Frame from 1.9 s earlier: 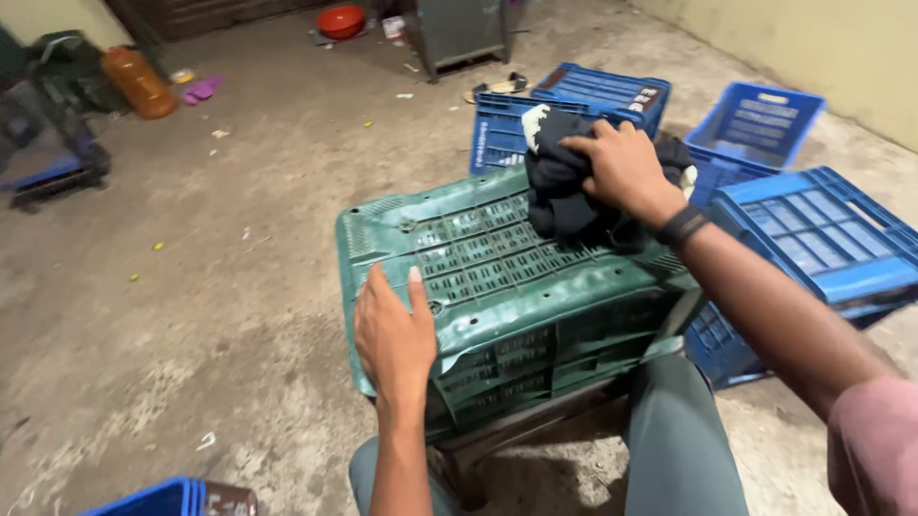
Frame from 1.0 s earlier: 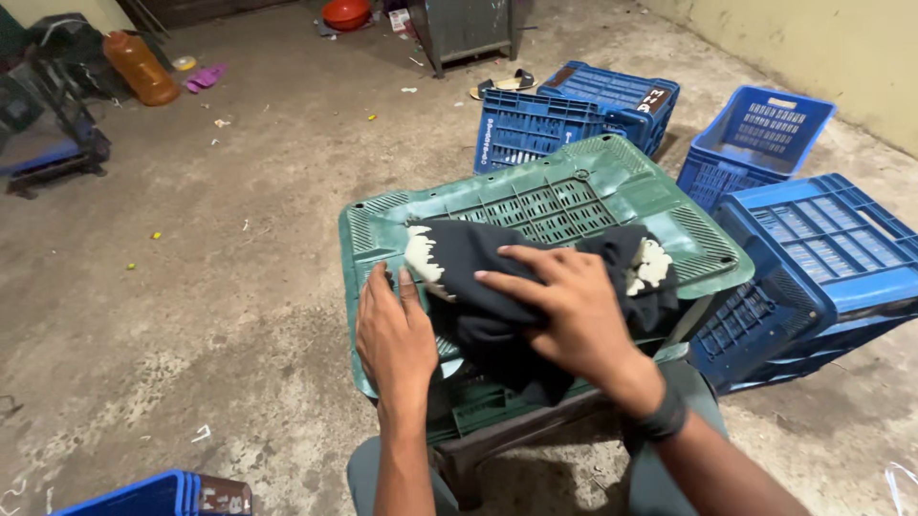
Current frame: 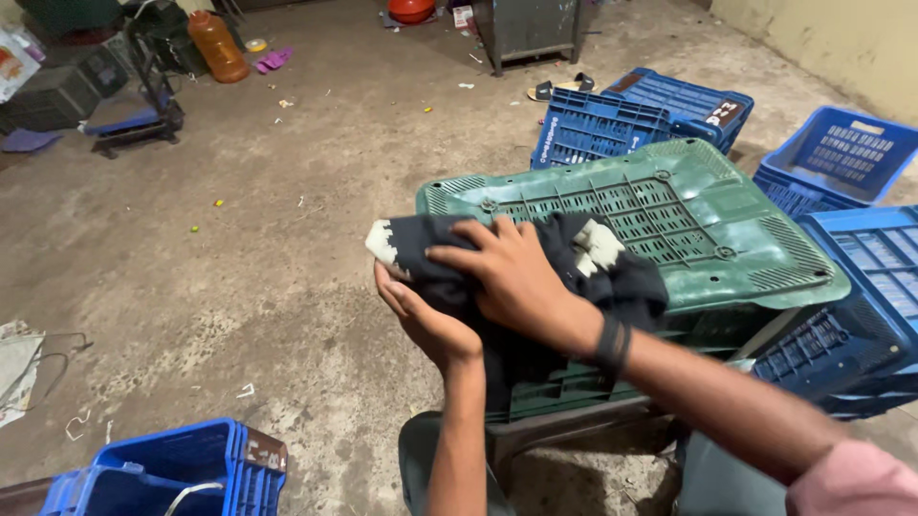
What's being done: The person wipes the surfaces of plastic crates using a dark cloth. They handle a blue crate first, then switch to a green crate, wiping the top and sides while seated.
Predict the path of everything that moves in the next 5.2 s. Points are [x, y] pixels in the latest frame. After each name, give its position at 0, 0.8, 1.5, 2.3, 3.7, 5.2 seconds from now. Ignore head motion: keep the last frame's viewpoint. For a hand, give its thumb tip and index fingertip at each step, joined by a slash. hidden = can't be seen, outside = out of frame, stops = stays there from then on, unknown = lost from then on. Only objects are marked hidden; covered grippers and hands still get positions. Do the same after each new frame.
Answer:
dark cloth with white print: [509, 280] [547, 295] [676, 255] [665, 168] [755, 275] [547, 301]
green plastic crate: [617, 272] [620, 274] [602, 285] [604, 291] [596, 290] [613, 281]
left hand: [385, 292]/[386, 255] [382, 300]/[372, 269] [431, 260]/[433, 247] [429, 261]/[397, 251] [479, 258]/[470, 256] [451, 262]/[457, 261]
right hand: [485, 286]/[437, 254] [586, 325]/[524, 286] [612, 260]/[589, 212] [638, 145]/[627, 104] [746, 279]/[723, 219] [535, 344]/[505, 293]

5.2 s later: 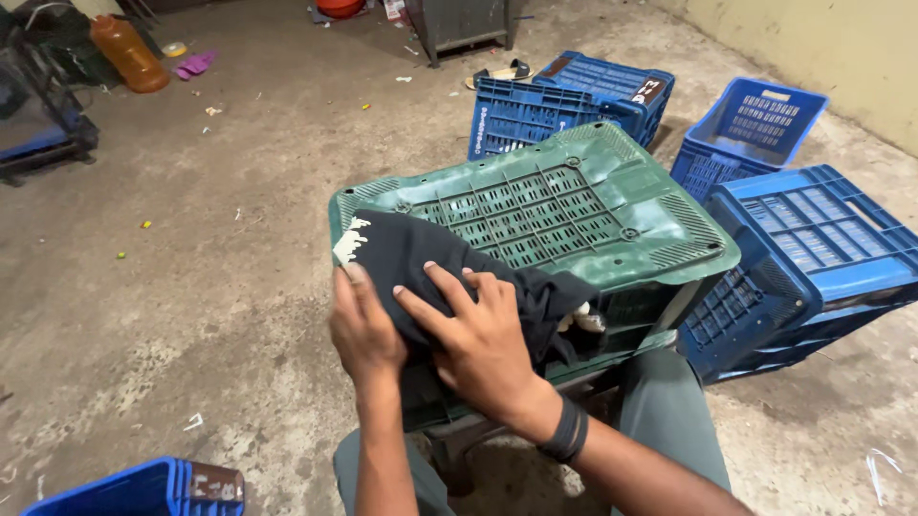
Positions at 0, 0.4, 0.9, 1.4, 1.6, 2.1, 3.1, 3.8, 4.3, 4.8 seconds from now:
dark cloth with white print: [456, 294] [607, 254] [571, 216] [412, 230] [496, 181] [608, 195] [676, 205] [533, 150] [429, 233] [697, 214]
green plastic crate: [524, 265] [514, 274] [507, 274] [533, 270] [532, 271] [516, 284] [507, 267] [506, 255] [520, 257] [516, 277]
left hand: [357, 265]/[372, 263] [355, 265]/[368, 248] [363, 266]/[361, 249] [383, 264]/[340, 249] [419, 269]/[392, 256] [375, 242]/[388, 227] [390, 230]/[381, 229] [406, 227]/[382, 226] [314, 254]/[292, 236] [325, 238]/[336, 234]
right hand: [451, 337]/[410, 291] [611, 278]/[578, 226] [515, 202]/[517, 165] [387, 221]/[350, 186] [483, 165]/[460, 125] [571, 195]/[554, 155] [676, 192]/[668, 148] [481, 144]/[466, 111] [463, 257]/[406, 239] [688, 242]/[668, 190]

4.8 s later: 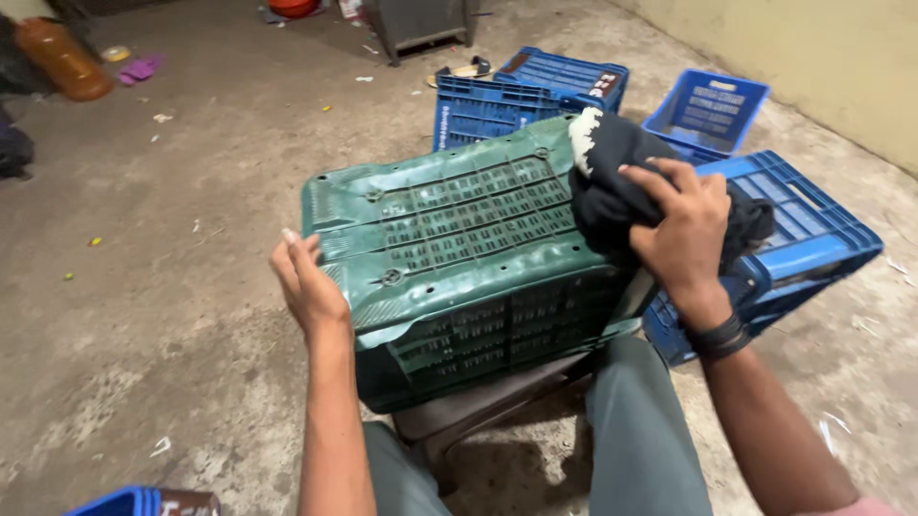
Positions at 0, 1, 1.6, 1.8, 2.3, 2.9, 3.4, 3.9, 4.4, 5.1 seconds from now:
dark cloth with white print: [653, 193] [377, 181] [521, 244] [651, 233] [630, 144] [437, 156] [377, 233] [641, 217] [566, 232] [493, 238]
green plastic crate: [485, 265] [484, 245] [488, 247] [478, 256] [482, 251] [477, 240] [509, 246] [478, 259] [493, 246] [491, 239]
left hand: [287, 235]/[299, 231] [249, 275]/[253, 247] [236, 288]/[243, 261] [244, 270]/[256, 247] [371, 240]/[344, 233] [352, 223]/[312, 216] [250, 272]/[239, 243] [333, 236]/[317, 226] [369, 226]/[355, 218] [363, 223]/[355, 220]
right hand: [645, 221]/[624, 171] [327, 175]/[292, 148] [563, 288]/[500, 258] [662, 258]/[634, 203] [613, 122]/[615, 82] [389, 154]/[368, 120] [395, 265]/[337, 244] [652, 250]/[615, 202] [543, 252]/[504, 203] [486, 266]/[438, 226]

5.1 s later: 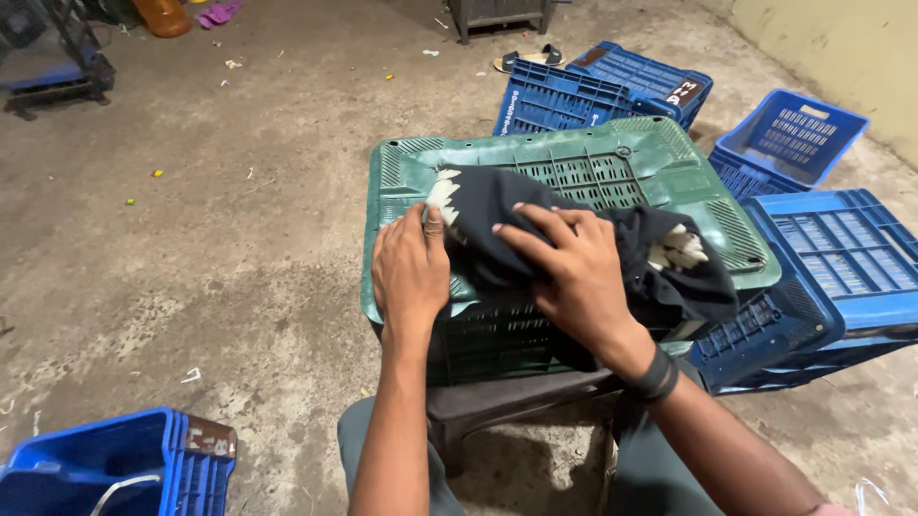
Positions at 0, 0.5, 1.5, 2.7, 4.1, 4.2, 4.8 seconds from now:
dark cloth with white print: [567, 247] [731, 223] [713, 224] [454, 262] [464, 228] [446, 180] [450, 255]
green plastic crate: [559, 247] [548, 257] [540, 250] [574, 244] [573, 247] [571, 245] [555, 244]
left hand: [435, 209]/[423, 204] [456, 208]/[435, 219] [428, 190]/[415, 180] [275, 277]/[311, 234] [294, 268]/[303, 223] [296, 266]/[301, 223] [289, 263]/[288, 224]
right hand: [552, 274]/[512, 225] [724, 196]/[720, 150] [691, 203]/[687, 149] [467, 317]/[407, 297] [421, 216]/[375, 193] [405, 168]/[370, 145] [486, 283]/[422, 256]

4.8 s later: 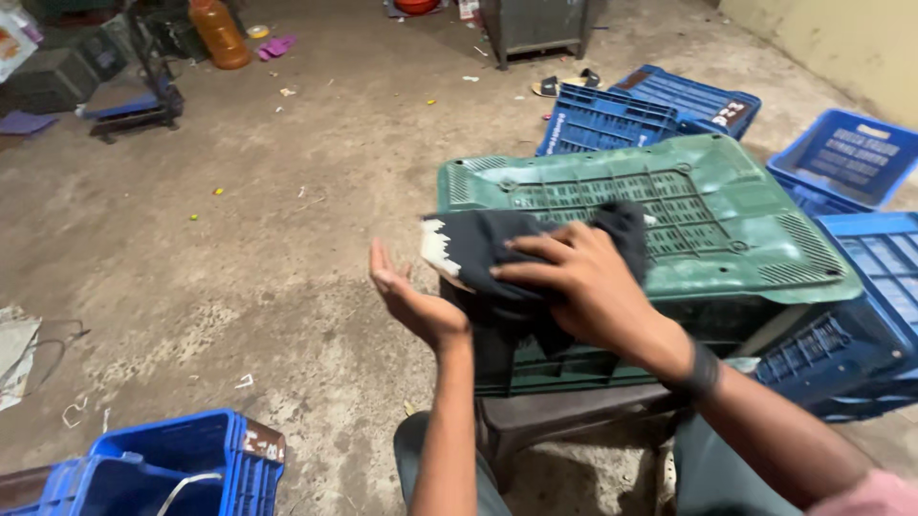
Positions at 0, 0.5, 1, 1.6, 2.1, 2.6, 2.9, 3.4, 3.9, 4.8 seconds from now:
dark cloth with white print: [531, 269] [835, 253] [789, 175] [491, 166] [713, 154] [606, 221] [606, 247] [746, 215] [565, 245] [801, 378]
green plastic crate: [634, 261] [625, 272] [616, 263] [653, 253] [618, 275] [637, 275] [642, 272] [631, 272] [647, 268] [608, 277]
left hand: [383, 274]/[377, 240] [493, 246]/[486, 221] [512, 243]/[473, 225] [504, 229]/[463, 215] [495, 236]/[464, 224] [490, 225]/[458, 219] [475, 228]/[442, 217] [482, 230]/[452, 219] [467, 234]/[449, 222] [426, 348]/[437, 332]
right hand: [565, 297]/[505, 270] [839, 248]/[837, 195] [763, 141]/[776, 109] [455, 178]/[432, 153] [690, 146]/[675, 109] [591, 246]/[551, 216] [626, 284]/[578, 259] [729, 227]/[712, 180] [560, 281]/[522, 237] [831, 305]/[831, 289]

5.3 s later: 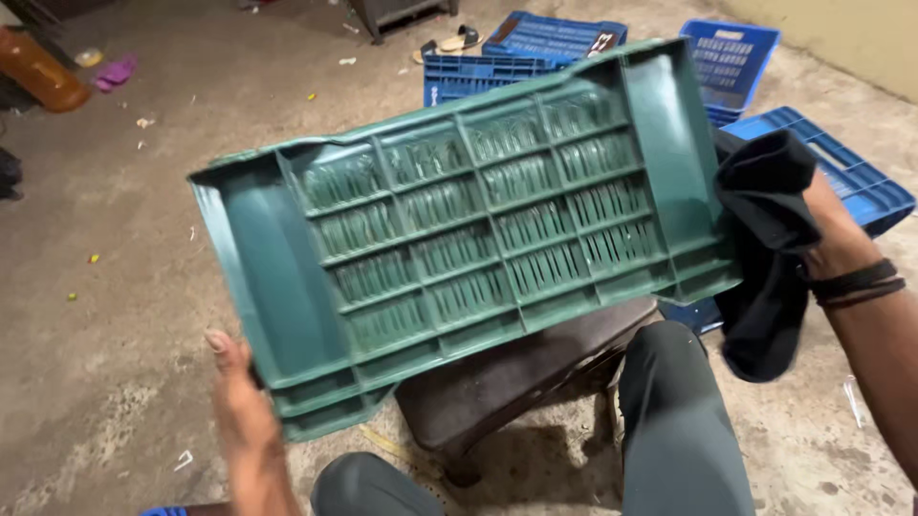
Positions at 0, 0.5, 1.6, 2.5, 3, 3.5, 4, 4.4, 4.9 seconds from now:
dark cloth with white print: [765, 236] [738, 221] [644, 132] [583, 151] [565, 165] [642, 160] [461, 234] [607, 171] [476, 239]
green plastic crate: [466, 236] [489, 278] [467, 282] [444, 296] [456, 292] [461, 299] [501, 294] [482, 299] [503, 278]
left hand: [217, 348]/[263, 343] [280, 312]/[254, 320] [562, 231]/[563, 209] [375, 276]/[327, 239] [414, 338]/[401, 265] [388, 297]/[371, 254] [287, 264]/[299, 226] [240, 277]/[262, 277] [157, 321]/[224, 280]
right hand: [748, 179]/[733, 173] [740, 160]/[726, 149] [624, 103]/[583, 69] [566, 131]/[526, 82] [501, 179]/[457, 144] [649, 158]/[595, 99] [452, 270]/[373, 248] [629, 181]/[581, 128] [440, 287]/[366, 254]

